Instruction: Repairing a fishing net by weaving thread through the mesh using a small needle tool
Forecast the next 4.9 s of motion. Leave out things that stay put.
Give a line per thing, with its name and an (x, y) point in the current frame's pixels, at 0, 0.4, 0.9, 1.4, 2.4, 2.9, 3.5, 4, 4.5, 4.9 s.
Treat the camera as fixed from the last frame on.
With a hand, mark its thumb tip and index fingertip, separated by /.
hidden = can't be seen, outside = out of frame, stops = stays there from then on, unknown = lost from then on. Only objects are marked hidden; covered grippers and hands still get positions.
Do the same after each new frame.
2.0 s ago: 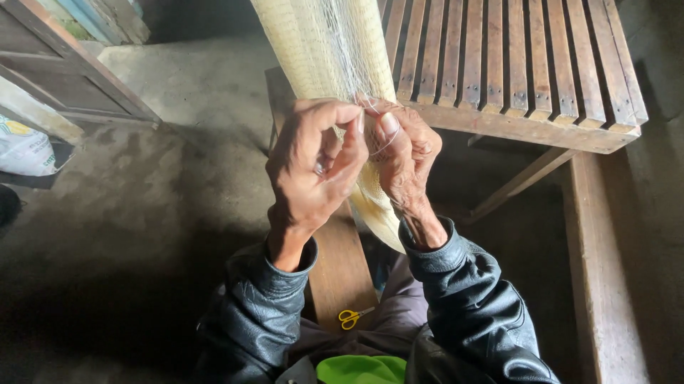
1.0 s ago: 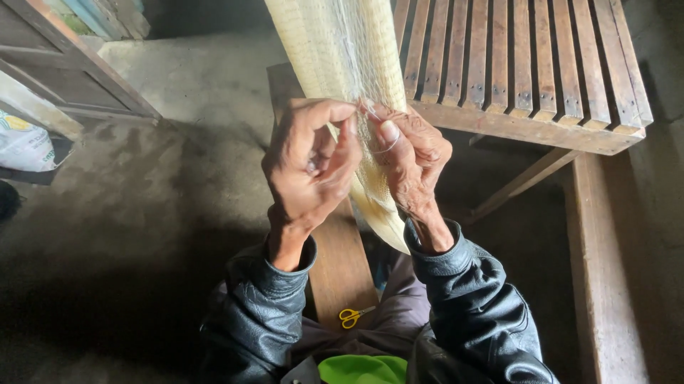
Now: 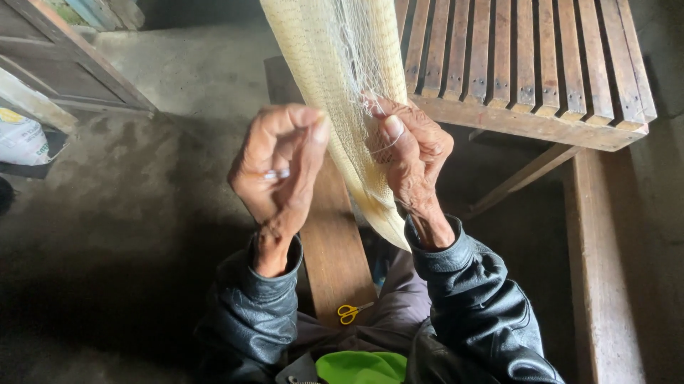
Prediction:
cream fishing net: (344, 85) (348, 87) (346, 84) (347, 86) (357, 86) (360, 88) (363, 89) (360, 94) (352, 72) (367, 71)
orange netting needle wound with white thread: (271, 175) (283, 195) (296, 219) (272, 215) (293, 224) (310, 233) (260, 213) (159, 192) (286, 229) (368, 222)
white mending thread: (376, 147) (379, 146) (359, 140) (354, 134) (360, 161) (376, 171) (360, 139) (331, 136) (415, 156) (441, 164)
left hand: (320, 129)/(316, 111) (366, 183)/(372, 169) (344, 194)/(348, 183) (321, 180)/(330, 170) (350, 199)/(358, 191) (374, 211)/(386, 189) (298, 169)/(322, 141) (172, 131)/(231, 126) (357, 216)/(395, 221) (430, 197)/(463, 200)
right hand: (387, 125)/(372, 112) (382, 121)/(375, 102) (384, 112)/(399, 84) (380, 135)/(394, 106) (420, 63)/(412, 54) (420, 78)/(426, 60) (435, 76)/(436, 63) (414, 89)/(424, 80) (409, 114)/(410, 99) (414, 138)/(428, 104)

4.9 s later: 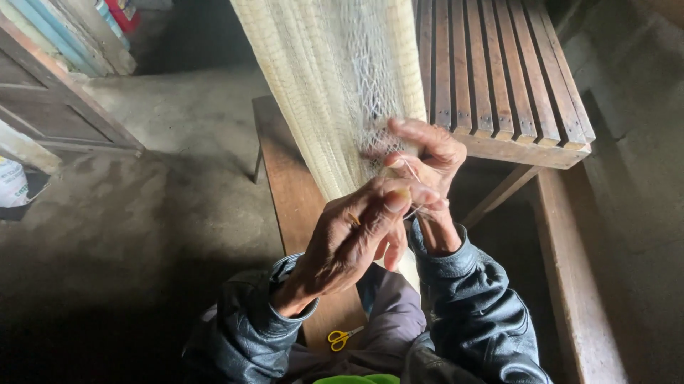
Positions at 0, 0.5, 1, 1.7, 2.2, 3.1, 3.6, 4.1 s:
cream fishing net: (347, 101) (345, 104) (350, 103) (346, 97) (347, 107) (349, 116) (348, 117) (349, 111)
orange netting needle wound with white thread: (354, 221) (325, 233) (204, 230) (295, 171) (168, 145) (158, 124) (180, 118) hidden
white mending thread: (413, 174) (404, 160) (351, 161) (369, 152) (349, 153) (324, 121) (332, 118) (340, 142)
left hand: (403, 195)/(432, 199) (363, 212)/(403, 186) (105, 278)/(224, 203) (315, 173)/(320, 136) (130, 143)/(141, 126) (137, 134)/(114, 98) (162, 126)/(143, 92) (279, 147)/(272, 115)
right hand: (390, 155)/(400, 127) (398, 138)/(396, 137) (407, 127)/(408, 123) (403, 124)/(402, 121) (403, 122)/(404, 118) (413, 121)/(415, 117) (417, 115)/(422, 114) (401, 125)/(398, 119)

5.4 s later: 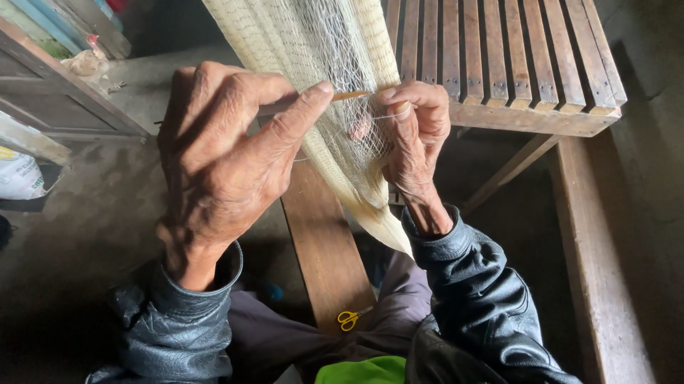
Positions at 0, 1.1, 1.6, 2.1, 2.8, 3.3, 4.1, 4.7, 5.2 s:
cream fishing net: (326, 69) (324, 72) (327, 74) (326, 76) (338, 83) (354, 72) (346, 55) (314, 71) (312, 72)
orange netting needle wound with white thread: (294, 102) (292, 107) (287, 105) (283, 104) (282, 121) (300, 107) (318, 90) (301, 110) (299, 115)
white mending thread: (369, 119) (372, 131) (376, 129) (365, 139) (369, 124) (379, 127) (378, 125) (290, 158) (290, 165)
left hand: (308, 89)/(328, 86) (314, 98)/(334, 102) (310, 94)/(333, 93) (311, 89)/(329, 92) (311, 114)/(324, 105) (338, 100)/(345, 84) (331, 80)/(350, 77) (290, 113)/(292, 99) (289, 120)/(291, 107)
right hand: (400, 105)/(398, 101) (392, 117)/(388, 112) (406, 115)/(399, 110) (393, 121)/(386, 117) (424, 109)/(413, 106) (445, 89)/(439, 91) (426, 101)/(423, 99) (358, 143)/(354, 136) (355, 147)/(349, 134)

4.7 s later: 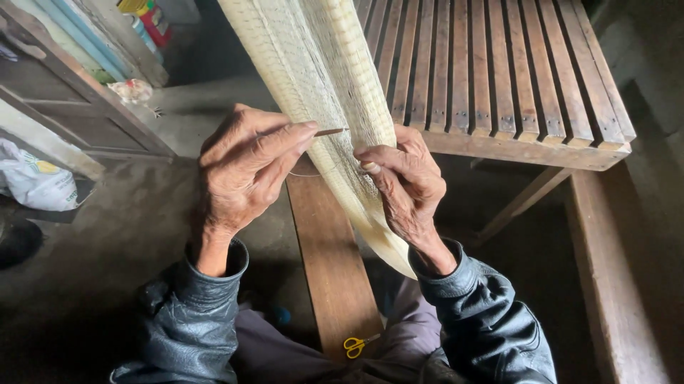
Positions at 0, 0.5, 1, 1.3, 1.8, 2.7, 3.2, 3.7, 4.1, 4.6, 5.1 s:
cream fishing net: (331, 101) (329, 102) (329, 104) (327, 105) (330, 102) (329, 91) (334, 86) (333, 80) (316, 64) (300, 59) (303, 75)
orange netting needle wound with white thread: (318, 133) (317, 138) (324, 137) (324, 136) (310, 135) (302, 122) (306, 122) (311, 127) (328, 152) (389, 165) (344, 186)
white mending thread: (307, 175) (306, 181) (310, 176) (310, 177) (346, 187) (370, 178) (378, 180) (411, 158) (407, 155) (393, 150) (375, 144)
left hand: (308, 136)/(311, 124) (307, 142)/(310, 131) (315, 138)/(318, 128) (314, 139)/(317, 127) (325, 133)/(334, 128) (327, 114)/(347, 126) (338, 120)/(358, 126) (344, 131)/(358, 133) (353, 143)/(370, 144) (379, 156)/(393, 143) (396, 184)/(380, 171)
right hand: (368, 165)/(364, 158) (365, 168)/(360, 157) (370, 172)/(363, 162) (372, 170)/(364, 161) (384, 159)/(373, 156) (401, 157)/(390, 154) (412, 155)/(398, 150) (412, 134)/(403, 135) (397, 132)/(382, 132) (382, 131)/(367, 130) (377, 133)/(364, 122)

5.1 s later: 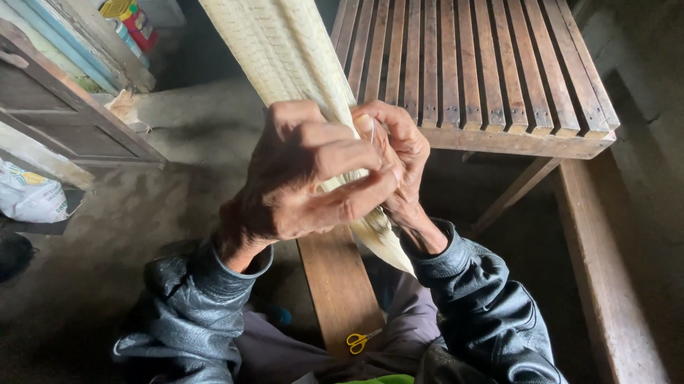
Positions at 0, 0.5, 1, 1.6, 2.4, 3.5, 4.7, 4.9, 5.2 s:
cream fishing net: (299, 75) (313, 104) (314, 113) (319, 106) (323, 114) (340, 125) (333, 122) (329, 118) (329, 115)
orange netting needle wound with white thread: (346, 180) (300, 204) (248, 234) (288, 187) (298, 182) (282, 186) (269, 203) (261, 200) (265, 193)
white mending thread: (372, 139) (365, 141) (322, 156) (362, 184) hidden (344, 147) (338, 159) (334, 159) (339, 154)
left hand: (393, 177)/(378, 164) (258, 262)/(268, 266) (156, 351)/(157, 322) (342, 181)/(347, 165) (338, 151)/(343, 147) (333, 165)/(332, 168) (319, 177)/(321, 178) (313, 173)/(314, 175) (316, 165)/(318, 171)
right hand: (373, 128)/(360, 118) (362, 125)/(353, 114) (373, 123)/(370, 111) (388, 154)/(400, 140) (365, 158)/(360, 152) (368, 144)/(379, 146) (354, 156)/(347, 147) (351, 156)/(346, 156) (361, 148)/(358, 139)

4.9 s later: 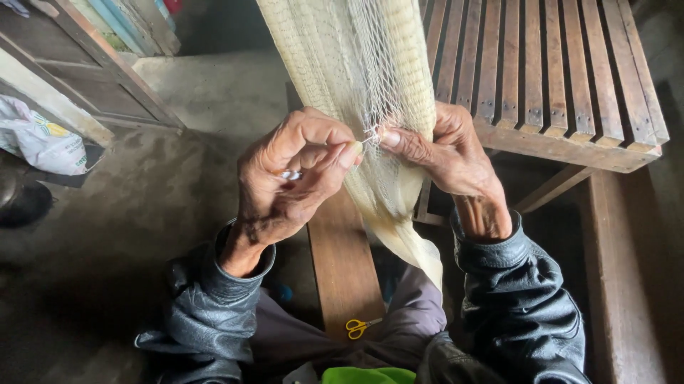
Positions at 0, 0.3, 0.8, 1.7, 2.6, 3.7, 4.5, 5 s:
cream fishing net: (366, 96) (367, 92) (366, 92) (362, 97) (358, 100) (327, 110) (381, 99) (371, 114)
orange netting needle wound with white thread: (287, 174) (292, 166) (298, 168) (183, 204) (177, 217) (185, 207) (322, 152) (231, 180)
white mending thread: (369, 139) (374, 134) (379, 135) (334, 160) (317, 175) hidden (378, 200) hidden
left hand: (345, 151)/(345, 154) (349, 144)/(350, 150) (358, 147)/(354, 151) (280, 184)/(280, 173) (229, 189)/(245, 191) (193, 180)/(217, 184) (360, 115)/(359, 104) (228, 135)/(231, 129)
right hand: (384, 139)/(378, 139) (397, 131)/(395, 122) (391, 140)/(401, 150) (379, 136)/(387, 145) (403, 113)/(389, 108) (470, 97)/(462, 104) (439, 122)/(431, 110) (500, 99)/(502, 90)

